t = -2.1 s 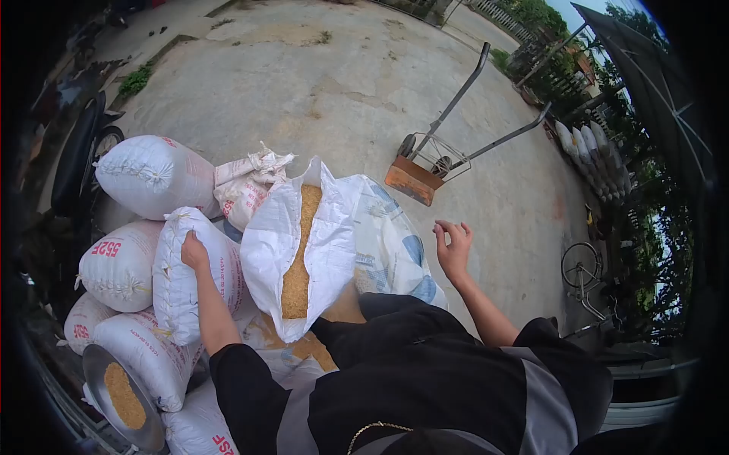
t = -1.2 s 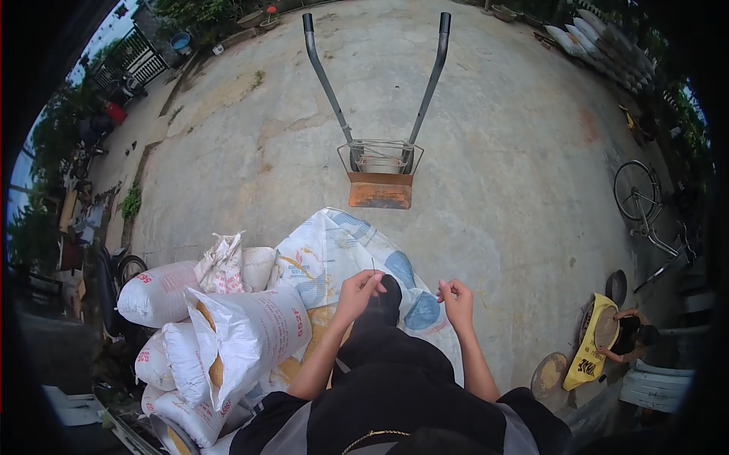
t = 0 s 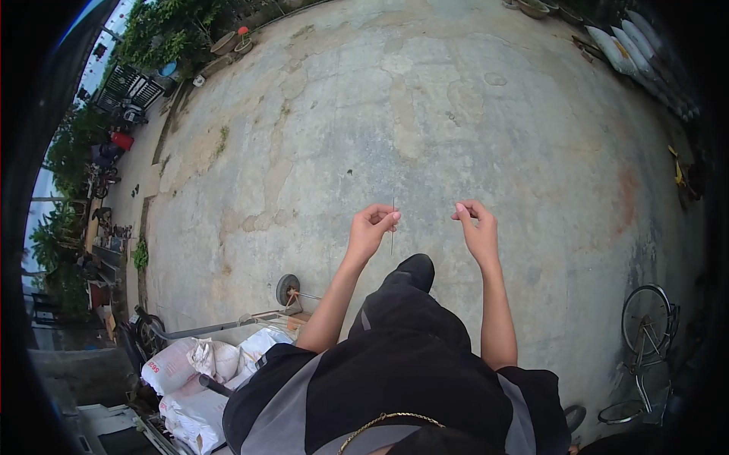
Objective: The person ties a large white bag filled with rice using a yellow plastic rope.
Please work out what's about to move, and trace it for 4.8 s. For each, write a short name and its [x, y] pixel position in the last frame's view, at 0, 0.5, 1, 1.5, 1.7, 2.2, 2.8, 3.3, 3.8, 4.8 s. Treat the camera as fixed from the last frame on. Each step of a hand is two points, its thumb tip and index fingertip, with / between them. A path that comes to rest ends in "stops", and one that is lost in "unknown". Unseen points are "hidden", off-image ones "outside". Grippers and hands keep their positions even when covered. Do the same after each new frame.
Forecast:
long metal sewing needle: [393, 223] [482, 51] [507, 5] outside outside outside outside [608, 29] [613, 34] hidden
left hand: [397, 214]/[396, 213] [485, 45]/[483, 49] [508, 3]/[506, 5] outside outside outside outside/[584, 0] [608, 28]/[608, 30] [616, 35]/[614, 37] unknown
right hand: [461, 206]/[459, 207] [515, 52]/[515, 55] [526, 6]/[526, 7] outside outside outside [592, 5]/[592, 6] [614, 43]/[614, 44] [615, 39]/[615, 39] [620, 58]/[618, 55]

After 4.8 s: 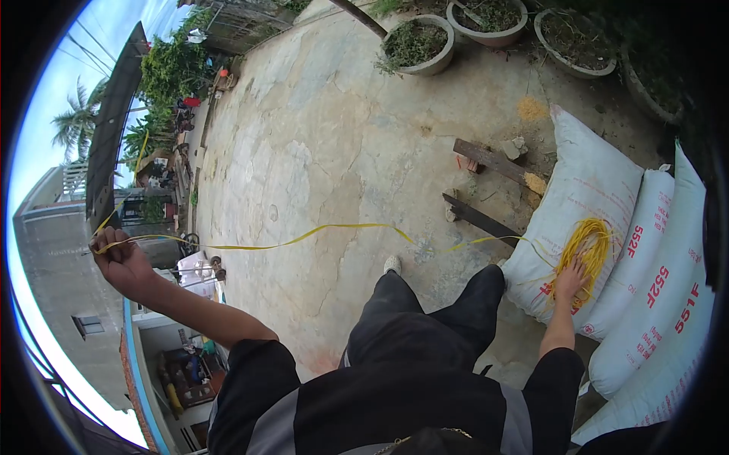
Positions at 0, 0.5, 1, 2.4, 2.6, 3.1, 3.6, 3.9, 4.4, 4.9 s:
long metal sewing needle: [93, 248] [235, 245] [231, 271] [181, 245] [178, 245] [178, 244] [178, 247] [181, 248] [180, 248] [182, 256]
yellow plastic rope strand: [308, 233] [268, 263] [225, 256] [178, 240] [177, 241] [177, 238] [176, 242] [178, 245] [180, 246] [182, 265]
left hand: [91, 240]/[99, 244] [236, 242]/[247, 248] [231, 270]/[239, 274] [180, 246]/[182, 243] [178, 246]/[179, 244] [178, 244]/[178, 243] [178, 247]/[179, 246] [181, 249]/[182, 248] [177, 248]/[178, 249] [182, 276]/[183, 276]
right hand: [565, 269]/[577, 254] [335, 207]/[338, 206] [218, 250]/[222, 254] [177, 241]/[179, 242] [175, 242]/[178, 243] [176, 240]/[178, 240] [175, 244]/[178, 245] [177, 247]/[179, 248] [178, 246]/[180, 247] [181, 258]/[183, 258]

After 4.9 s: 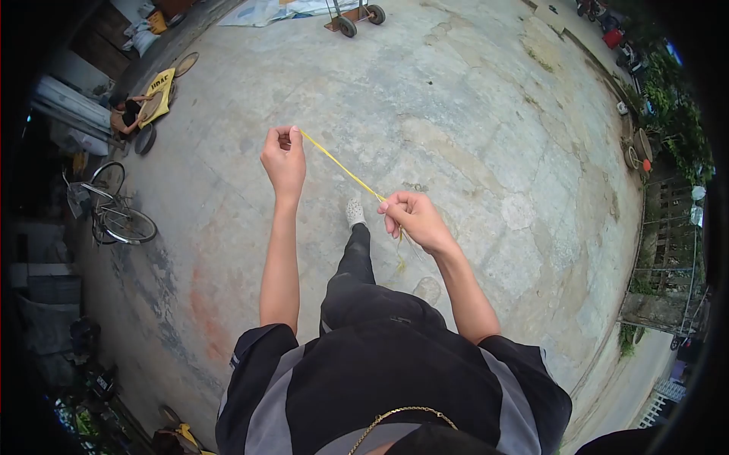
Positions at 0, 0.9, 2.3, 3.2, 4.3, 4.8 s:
long metal sewing needle: [393, 218] outside outside outside outside outside
yellow plastic rope strand: [345, 169] outside outside outside outside outside
left hand: [294, 134]/[293, 138] [338, 5]/[331, 0] outside outside outside outside
right hand: [385, 207]/[381, 215] outside outside outside outside outside

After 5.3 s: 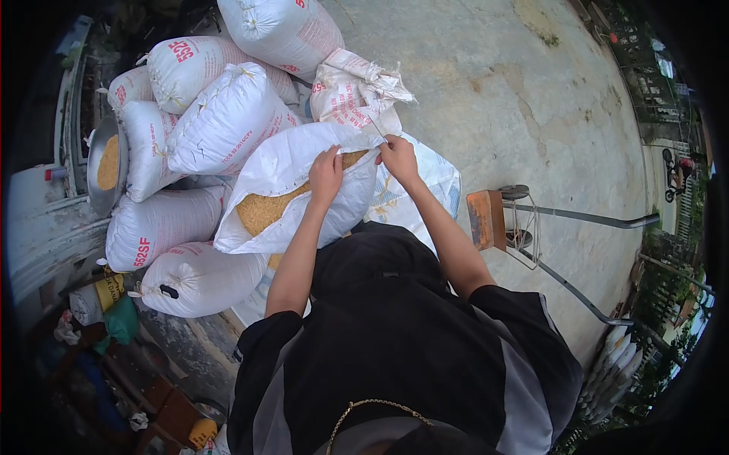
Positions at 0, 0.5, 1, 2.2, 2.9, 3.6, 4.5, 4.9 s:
long metal sewing needle: [378, 130] [373, 126] [383, 128] hidden [353, 139] [359, 142] [380, 181] [365, 169]
yellow plastic rope strand: [385, 191] [382, 192] [377, 197] [373, 206] [376, 197] [379, 189] [390, 164] [389, 159]
left hand: [340, 155]/[339, 149] [338, 157]/[333, 155] [356, 168]/[348, 160] [363, 171]/[345, 145] [353, 155]/[345, 155] [355, 156]/[346, 158] stops
right hand: [381, 143]/[379, 149] [373, 140]/[368, 147] [371, 148]/[370, 144] [357, 159]/[357, 151] [355, 156]/[355, 140] [362, 141]/[366, 136] [383, 180]/[380, 181] [370, 170]/[367, 171]

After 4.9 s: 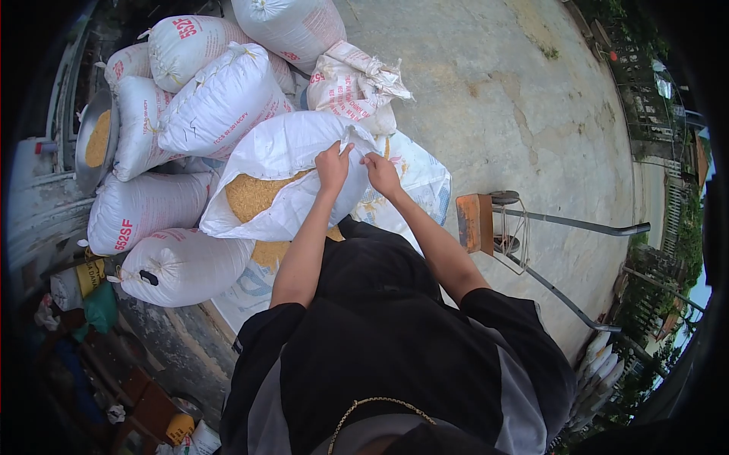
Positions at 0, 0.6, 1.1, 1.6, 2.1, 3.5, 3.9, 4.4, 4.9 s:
yellow plastic rope strand: [387, 150] [371, 158] [373, 179] [383, 178] [370, 164] [373, 167] [381, 169] [380, 163] [390, 156]
left hand: [353, 144]/[342, 151] [353, 166]/[353, 151] [352, 163]/[351, 150] [355, 159]/[355, 150] [336, 162]/[331, 153] [341, 184]/[307, 160] [358, 180]/[355, 151] [327, 148]/[322, 131] [342, 158]/[339, 148]
right hand: [367, 160]/[364, 161] [370, 169]/[370, 172] [371, 167]/[372, 174] [357, 123]/[364, 125] [368, 149]/[356, 142] [369, 136]/[368, 128] [378, 133]/[376, 133] [354, 172]/[360, 192] [344, 163]/[341, 175]

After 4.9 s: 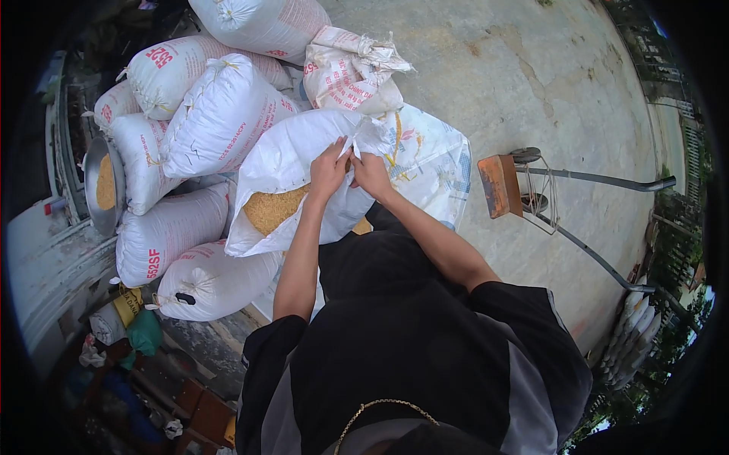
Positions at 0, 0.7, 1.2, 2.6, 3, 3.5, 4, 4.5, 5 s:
yellow plastic rope strand: [399, 139] [393, 154] [396, 155] [393, 160] [396, 156] [395, 153] [394, 146] [389, 157] [390, 170]
left hand: [349, 151]/[345, 141] [351, 160]/[352, 146] [325, 194]/[305, 169] [303, 173]/[304, 167] [305, 177]/[306, 173] [304, 177]/[299, 169] [305, 178]/[304, 167] [314, 182]/[310, 167] [312, 182]/[308, 166]
right hand: [352, 155]/[352, 167] [354, 145]/[353, 163] [358, 133]/[357, 154] [329, 192]/[329, 184] [322, 178]/[328, 175] [317, 169]/[320, 165] [323, 163]/[327, 165] [329, 172]/[332, 159] [356, 143]/[355, 142]

